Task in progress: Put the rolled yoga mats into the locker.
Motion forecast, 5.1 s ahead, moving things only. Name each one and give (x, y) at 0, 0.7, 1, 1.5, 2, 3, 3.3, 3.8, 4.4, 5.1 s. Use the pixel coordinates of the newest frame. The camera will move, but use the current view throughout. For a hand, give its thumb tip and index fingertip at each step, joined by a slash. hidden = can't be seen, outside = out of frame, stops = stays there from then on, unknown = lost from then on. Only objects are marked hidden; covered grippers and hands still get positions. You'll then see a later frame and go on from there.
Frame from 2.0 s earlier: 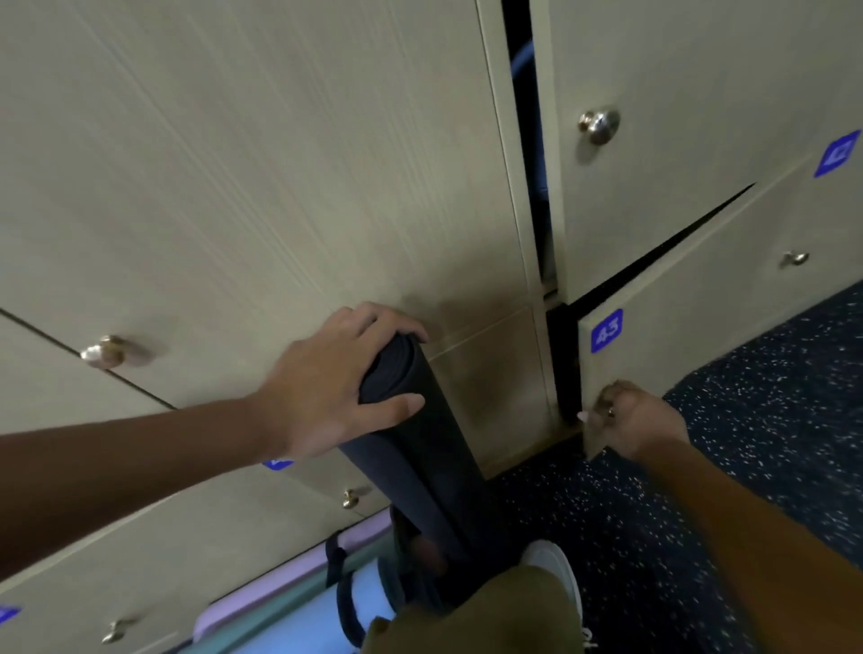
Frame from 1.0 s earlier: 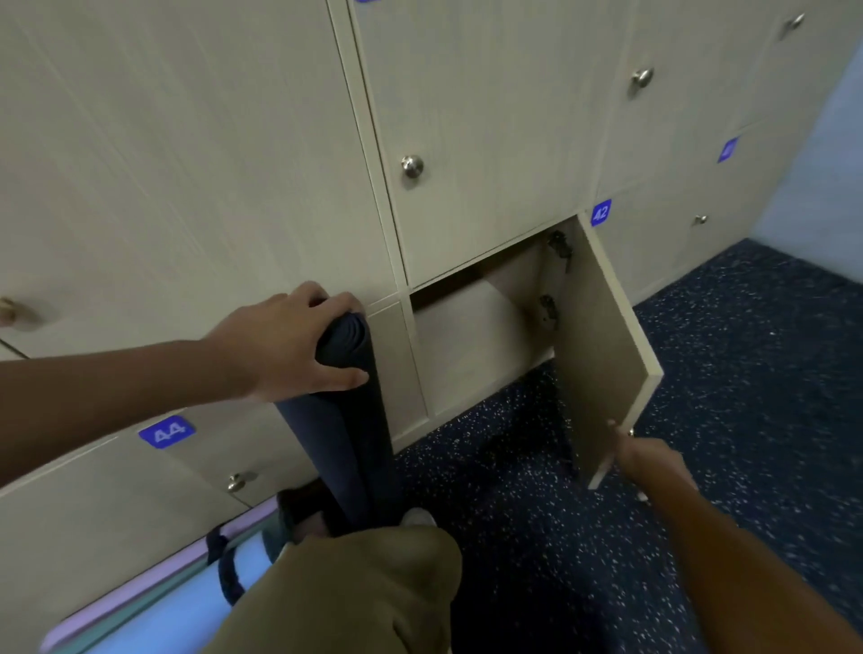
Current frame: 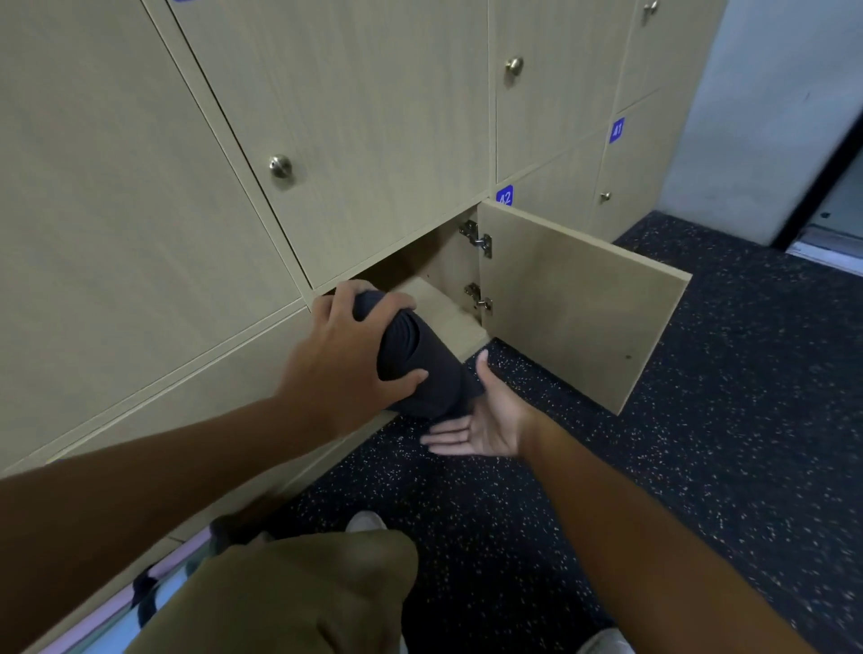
black rolled yoga mat: (425, 364) (411, 374) (413, 356) (411, 333) (384, 314) (390, 313) (391, 318) (388, 321) (378, 301) (367, 292)
left hand: (425, 373)/(410, 305) (422, 354)/(398, 389) (428, 333)/(419, 363) (422, 319)/(389, 325) (398, 294)/(367, 298) (412, 381)/(400, 342) (412, 395)/(409, 358) (406, 356)/(363, 337) (396, 345)/(353, 321) (388, 344)/(365, 305)
right hand: (481, 348)/(444, 397) (414, 360)/(425, 360) (418, 349)/(426, 346) (469, 353)/(481, 365) (449, 385)/(462, 385) (458, 380)/(470, 384) (457, 386)/(469, 390) (455, 390)/(466, 392) (451, 388)/(462, 388) (460, 397)/(470, 397)

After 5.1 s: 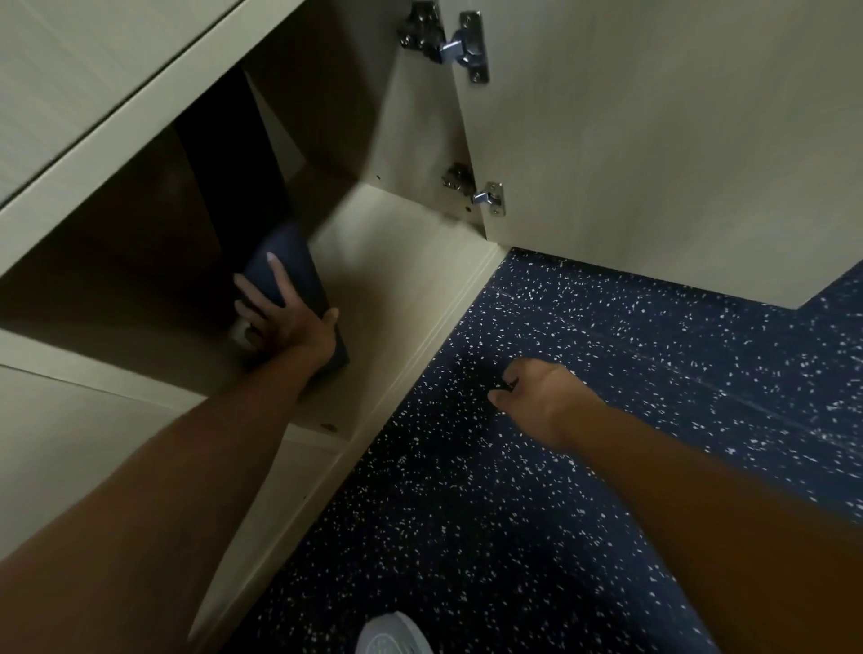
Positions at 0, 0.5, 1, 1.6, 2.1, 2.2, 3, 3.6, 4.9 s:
black rolled yoga mat: (259, 229) (242, 298) (242, 298) (242, 298) (242, 298) (242, 298) (242, 298) hidden hidden
wooden locker door numbered 43: (667, 121) (667, 121) (667, 121) (687, 120) (647, 143) (640, 157) (458, 232) (368, 247) (326, 269)
left hand: (339, 311)/(270, 255) (430, 356)/(411, 291) (760, 605)/(625, 388) unknown
right hand: (490, 388)/(506, 375) (532, 335)/(541, 304) (718, 175)/(712, 109) outside outside outside (646, 606)/(594, 402) (729, 573)/(676, 419) unknown

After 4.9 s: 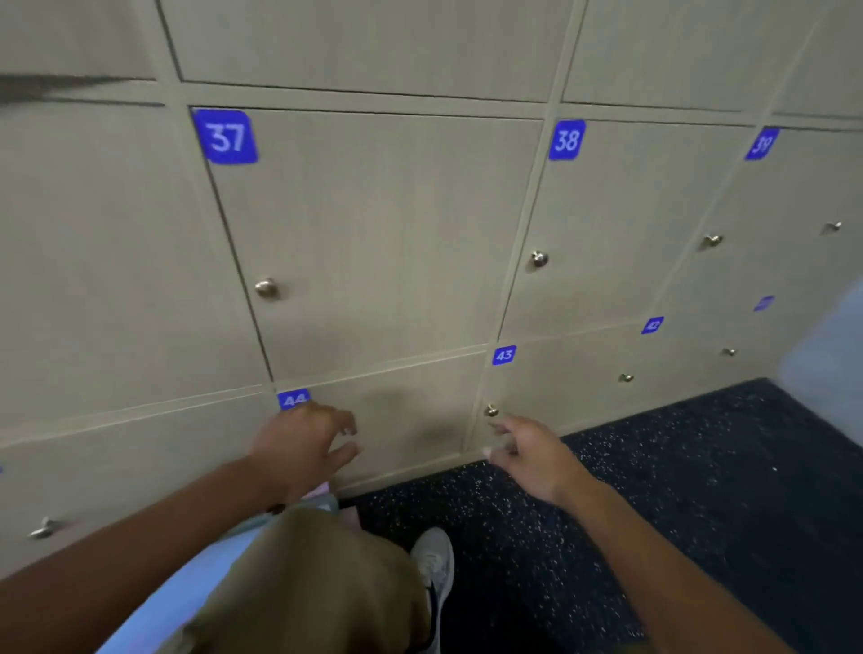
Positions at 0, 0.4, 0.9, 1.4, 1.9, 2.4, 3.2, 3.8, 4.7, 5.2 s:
wooden locker door numbered 37: (384, 243) (384, 243) (384, 243) (384, 243) (432, 240) (443, 276) (635, 285) (404, 364) stops
light blue rolled yoga mat: (182, 593) (182, 593) (182, 593) (182, 593) (182, 593) (182, 593) (182, 593) (182, 593) (179, 588) (153, 573)
left hand: (365, 437)/(359, 427) (217, 430)/(212, 427) (170, 400)/(167, 386) (68, 505)/(75, 489) (83, 565)/(93, 561) (162, 561)/(168, 548) (252, 607)/(255, 588) (190, 614)/(198, 591) outside/(161, 566) (136, 624)/(136, 549)
right hand: (485, 453)/(488, 422) (354, 405)/(368, 368) (249, 306)/(268, 273) (204, 330)/(225, 274) (213, 331)/(237, 304) (244, 387)/(301, 398) (549, 522)/(637, 492) (376, 517)/(433, 452) (248, 588)/(280, 549) (243, 639)/(284, 612)

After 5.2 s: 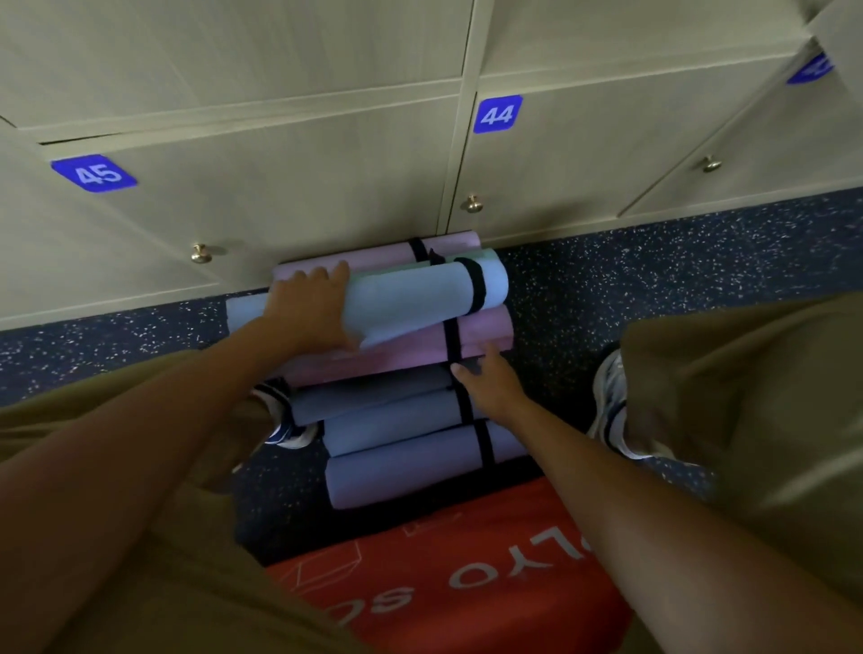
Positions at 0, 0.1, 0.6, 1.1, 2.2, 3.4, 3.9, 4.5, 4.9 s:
light blue rolled yoga mat: (371, 302) (350, 297) (317, 300) (296, 289) (531, 241) outside outside outside outside
pink-purple rolled yoga mat: (398, 349) (394, 343) (396, 343) (401, 345) (660, 233) outside outside outside outside
left hand: (366, 344)/(339, 276) (349, 340)/(321, 274) (318, 351)/(281, 291) (310, 337)/(266, 285) (563, 288)/(492, 270) outside outside (728, 46)/outside (690, 11)/outside
right hand: (453, 365)/(476, 346) (434, 363)/(456, 355) (404, 306)/(441, 332) (418, 313)/(457, 346) (657, 200)/(653, 175) outside/(728, 2) outside outside outside

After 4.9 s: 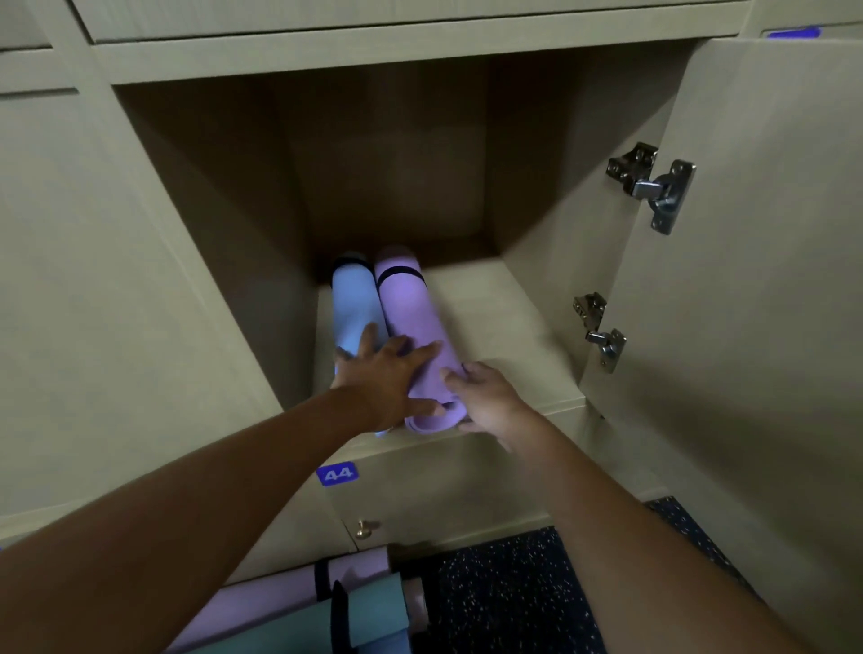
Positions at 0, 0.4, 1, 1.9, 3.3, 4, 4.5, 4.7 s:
light blue rolled yoga mat: (357, 324) (330, 295) (328, 284) (334, 300) stops
pink-purple rolled yoga mat: (418, 337) (382, 305) (378, 288) (383, 294) stops
teal rolled yoga mat: (303, 628) (303, 628) (303, 628) (303, 628) outside outside outside outside
left hand: (443, 406)/(438, 337) (397, 355)/(394, 299) (378, 335)/(376, 284) (321, 520)/(323, 487) outside/(240, 644) outside outside/(285, 652) outside
right hand: (432, 367)/(440, 380) (397, 322)/(406, 331) (390, 332)/(397, 325) (383, 429)/(382, 409) outside outside (406, 573)/(432, 568) (459, 495)/(458, 519)

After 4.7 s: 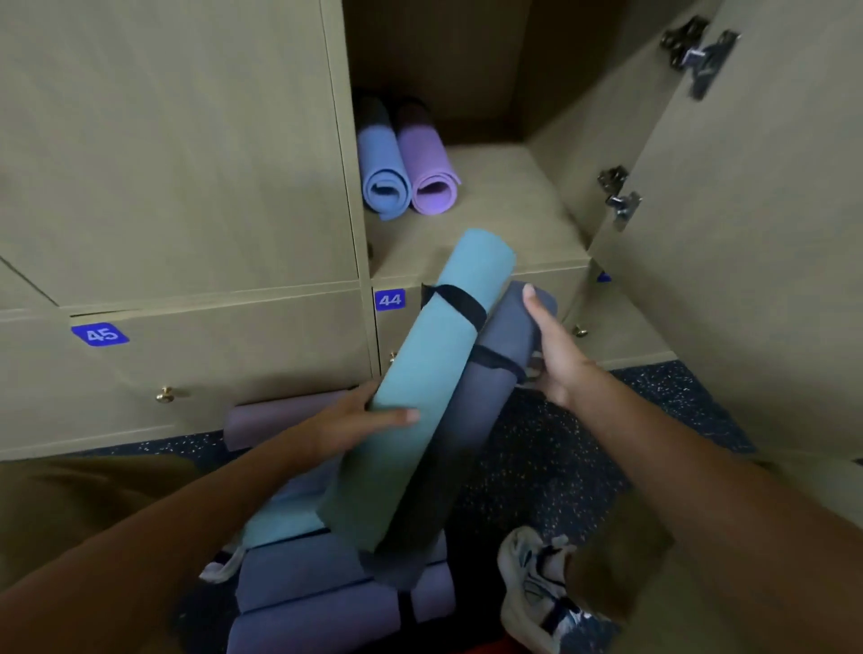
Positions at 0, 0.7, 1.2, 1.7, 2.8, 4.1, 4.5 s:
teal rolled yoga mat: (421, 382) (478, 343) (519, 243) (510, 240) (507, 174) (475, 143) (474, 142)
dark gray rolled yoga mat: (461, 425) (565, 381) (605, 279) (598, 252) (567, 195) (523, 149) (512, 142)
left hand: (426, 422)/(419, 395) (500, 322)/(512, 356) (554, 205)/(550, 239) (551, 242)/(502, 226) (584, 262)/(550, 205) (499, 178)/(493, 146) (497, 179)/(486, 146)
right hand: (524, 284)/(509, 315) (561, 259)/(536, 286) (573, 240)/(554, 254) (585, 228)/(570, 250) (563, 224)/(563, 250) (515, 178)/(529, 175) (516, 156)/(515, 170)

